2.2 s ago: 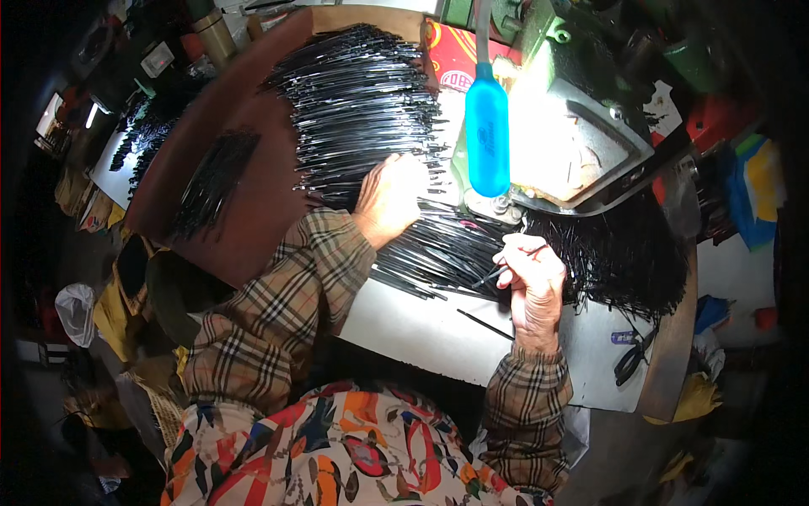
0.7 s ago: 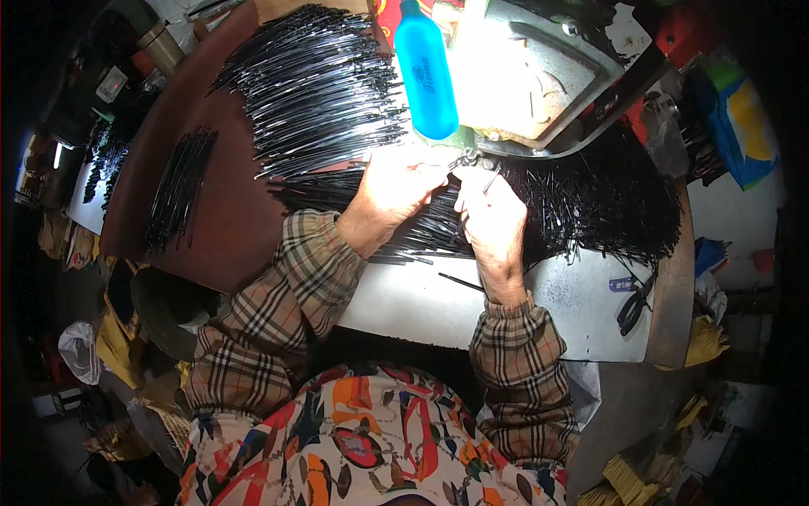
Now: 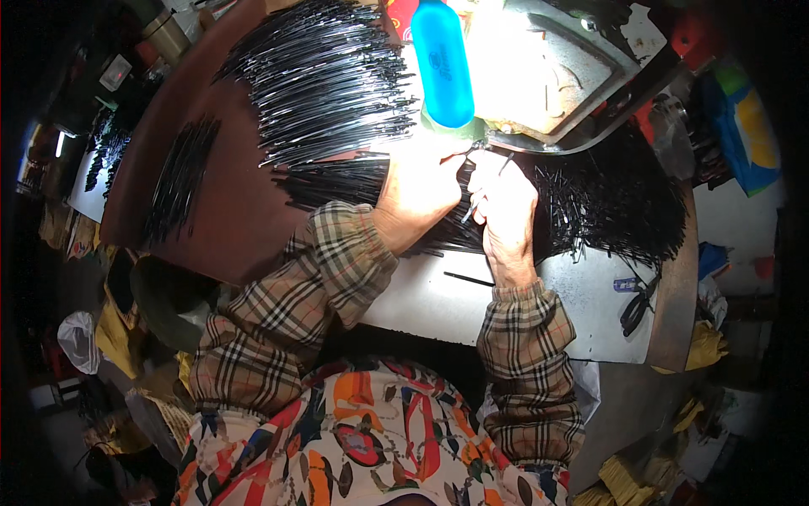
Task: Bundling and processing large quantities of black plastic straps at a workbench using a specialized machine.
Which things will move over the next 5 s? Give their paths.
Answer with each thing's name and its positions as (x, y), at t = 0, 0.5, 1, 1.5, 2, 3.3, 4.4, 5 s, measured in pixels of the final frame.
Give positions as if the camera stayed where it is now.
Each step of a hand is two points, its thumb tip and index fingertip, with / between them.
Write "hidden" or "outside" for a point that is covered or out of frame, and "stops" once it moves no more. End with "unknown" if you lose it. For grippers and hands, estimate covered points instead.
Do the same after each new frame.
long black folding rib: (423, 157) (426, 155) (421, 159) (426, 154) (425, 152) (459, 144) stops
short black hinged strut: (484, 192) (488, 192) (495, 189) (498, 190) (487, 191) (520, 162) stops
left hand: (458, 157)/(468, 151) (460, 158)/(468, 145) (451, 174)/(462, 158) (449, 186)/(462, 156) (447, 181)/(467, 146) (463, 140)/(458, 150) stops
right hand: (489, 171)/(475, 163) (489, 173)/(481, 157) (492, 168)/(481, 155) (490, 166)/(480, 160) (486, 169)/(477, 168) (519, 157)/(514, 150) (528, 160)/(519, 147) (525, 158)/(519, 144)

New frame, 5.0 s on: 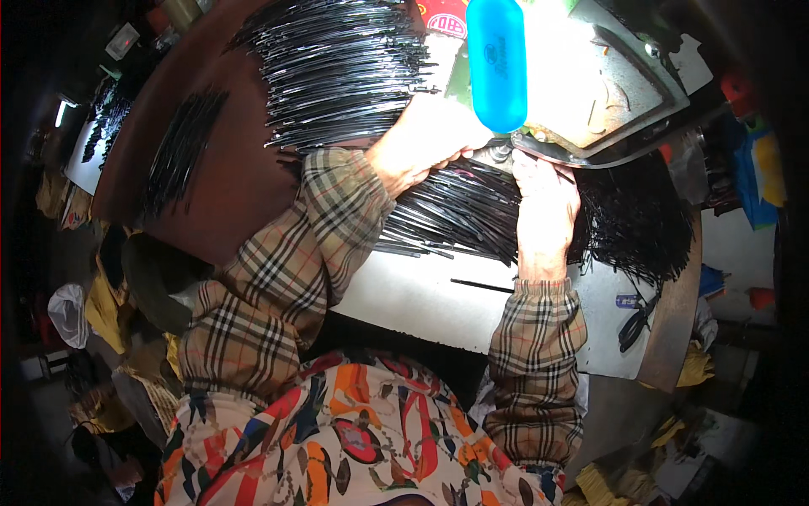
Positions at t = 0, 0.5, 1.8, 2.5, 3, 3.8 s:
long black folding rib: (484, 139) (485, 140) (499, 175) (499, 178) (407, 223) (417, 242)
left hand: (488, 135)/(482, 137) (494, 134)/(484, 143) (415, 261)/(428, 166) (461, 203)/(460, 189) (400, 154)/(417, 144) (450, 204)/(456, 174)
right hand: (546, 164)/(541, 150) (541, 158)/(533, 151) (576, 176)/(572, 183) (566, 191)/(555, 185) (584, 276)/(589, 267) (613, 262)/(620, 251)

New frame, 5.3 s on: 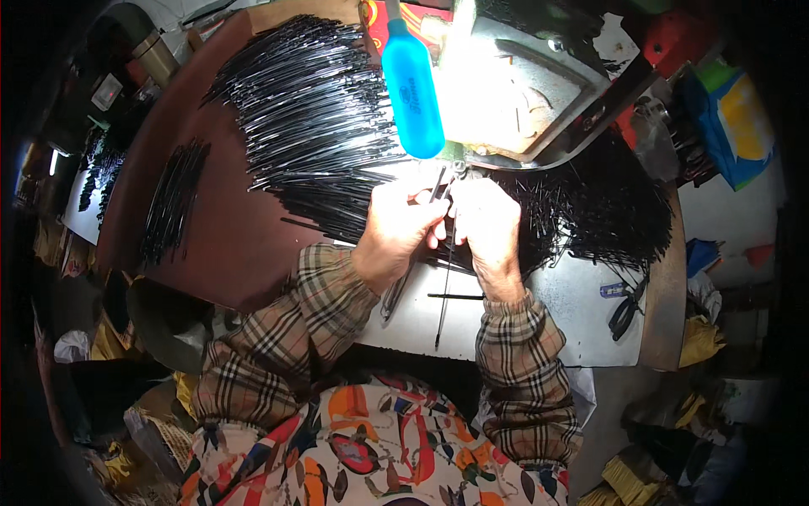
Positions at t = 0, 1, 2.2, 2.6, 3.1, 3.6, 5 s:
long black folding rib: (412, 247) (418, 240) (428, 229) (420, 221) (219, 190) hidden hidden
short black strut: (458, 296) (458, 296) (458, 296) (458, 296) (458, 296) (461, 293) (427, 247)
thin black wire rod: (449, 268) (462, 267) (448, 254) (427, 254) hidden hidden hidden
left hand: (449, 207)/(452, 198) (443, 226)/(448, 219) (442, 229)/(449, 229) (431, 224)/(439, 222) (220, 204)/(219, 179) (219, 210)/(218, 200) (422, 258)/(429, 257)
right hand: (463, 193)/(456, 199) (466, 185)/(454, 176) (476, 181)/(456, 179) (465, 180)/(447, 180) (470, 195)/(457, 192) (472, 297)/(478, 285) (527, 225)/(535, 232)

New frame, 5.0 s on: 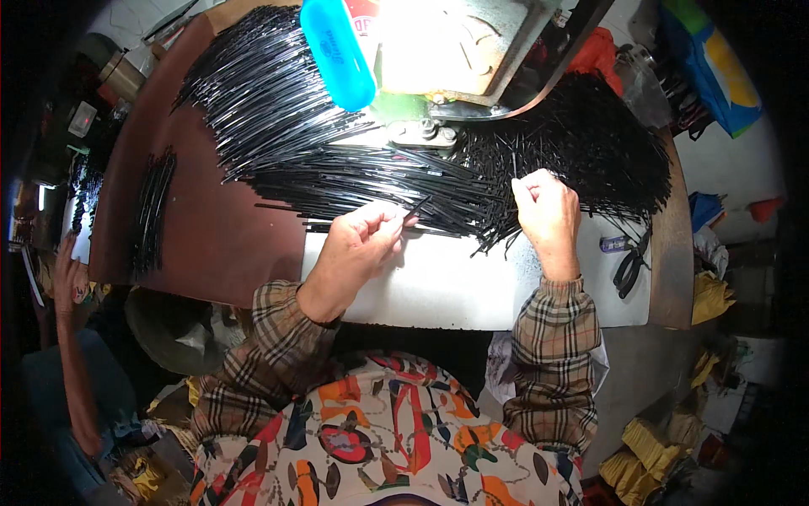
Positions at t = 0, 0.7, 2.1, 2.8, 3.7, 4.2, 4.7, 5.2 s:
short black strut: (407, 215) (414, 199) (396, 147) (405, 134) (399, 134) (393, 147) (397, 158) (426, 176)
small black link strip: (514, 167) (497, 202) (434, 157) (445, 138) (448, 135) (439, 142) (452, 154) (474, 160)
left hand: (402, 228)/(411, 225) (415, 198)/(425, 200) (407, 158)/(404, 143) (406, 140)/(409, 124) (399, 153)/(412, 129) (404, 149)/(406, 148) (415, 165)/(421, 162) (346, 181)/(355, 157)
right hand: (515, 183)/(524, 190) (539, 213)/(541, 216) (436, 165)/(431, 146) (447, 147)/(443, 141) (453, 146)/(449, 141) (430, 160)/(426, 154) (456, 159)/(450, 148) (458, 160)/(456, 165)

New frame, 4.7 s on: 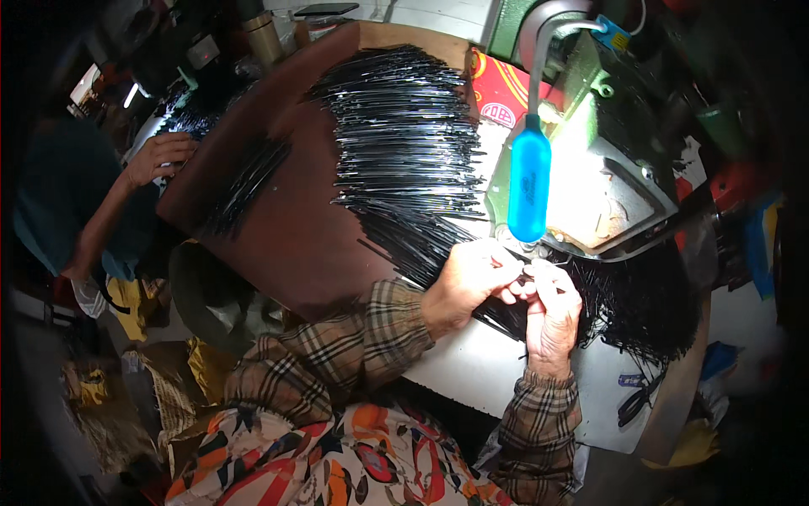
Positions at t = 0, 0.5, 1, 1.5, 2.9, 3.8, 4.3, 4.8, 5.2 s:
short black strut: (512, 268) (517, 287) (523, 291) (521, 292) (518, 288) (522, 290) (519, 288) (519, 283) (530, 288)
small black link strip: (538, 268) (553, 280) (555, 273) (551, 273) (543, 266) (549, 263) stops
long black folding rib: hidden hidden (419, 205) (418, 206) (464, 251) (481, 240) (482, 239) (483, 233) (480, 231)
left hand: (513, 271)/(517, 269) (445, 253)/(461, 237) (444, 209)/(451, 207) (434, 204)/(442, 200) (506, 267)/(511, 252) (508, 256)/(521, 245) (505, 267)/(520, 246) (506, 256)/(520, 240) (502, 265)/(516, 249)
right hand: (541, 275)/(539, 262) (542, 276)/(538, 279) (539, 272)/(535, 270) (536, 274)/(531, 271) (523, 264)/(517, 261) (534, 265)/(529, 254) (533, 267)/(523, 254) (532, 263)/(522, 252) (537, 260)/(526, 257)

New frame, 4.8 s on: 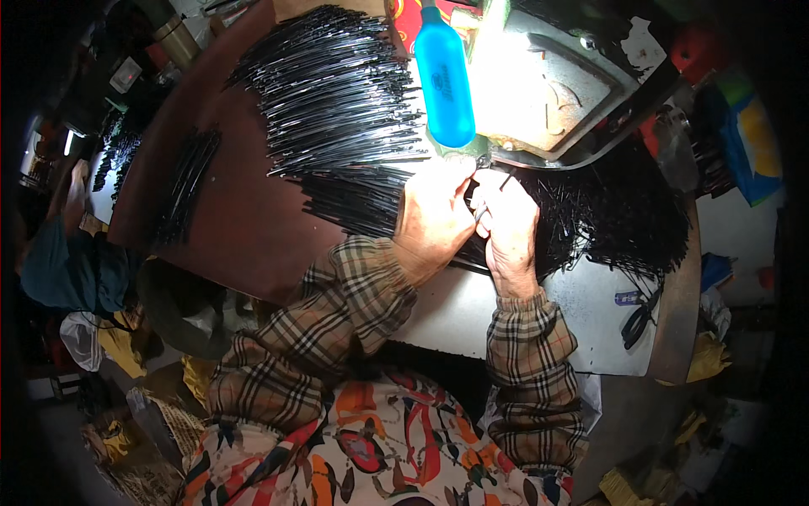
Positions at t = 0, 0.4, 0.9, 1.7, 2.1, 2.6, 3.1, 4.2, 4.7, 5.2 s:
short black strut: (482, 213) (495, 216) (489, 211) (500, 186) (507, 184) (516, 171) (524, 170) (520, 172) (523, 169) (528, 224)
small black link strip: (506, 181) (508, 181) (508, 183) (527, 191) (534, 191) (542, 183) (549, 183) (546, 182) (549, 180) hidden
long black folding rib: (430, 167) (425, 165) (428, 165) (439, 178) (449, 177) (465, 161) (472, 160) (470, 160) (477, 155) (467, 203)
left hand: (460, 187)/(472, 165) (458, 197)/(469, 176) (460, 188)/(472, 173) (435, 175)/(436, 180) (446, 179)/(444, 176) (468, 152)/(460, 159) (473, 151)/(471, 162) (465, 138)/(467, 157) (475, 141)/(467, 162) (446, 193)/(447, 186)
right hand: (491, 188)/(478, 179) (496, 184)/(483, 183) (489, 186)/(480, 185) (499, 191)/(497, 176) (512, 179)/(506, 177) (519, 170)/(516, 163) (525, 169)/(519, 159) (526, 168)/(523, 157) (529, 170)/(526, 160) (525, 223)/(522, 221)

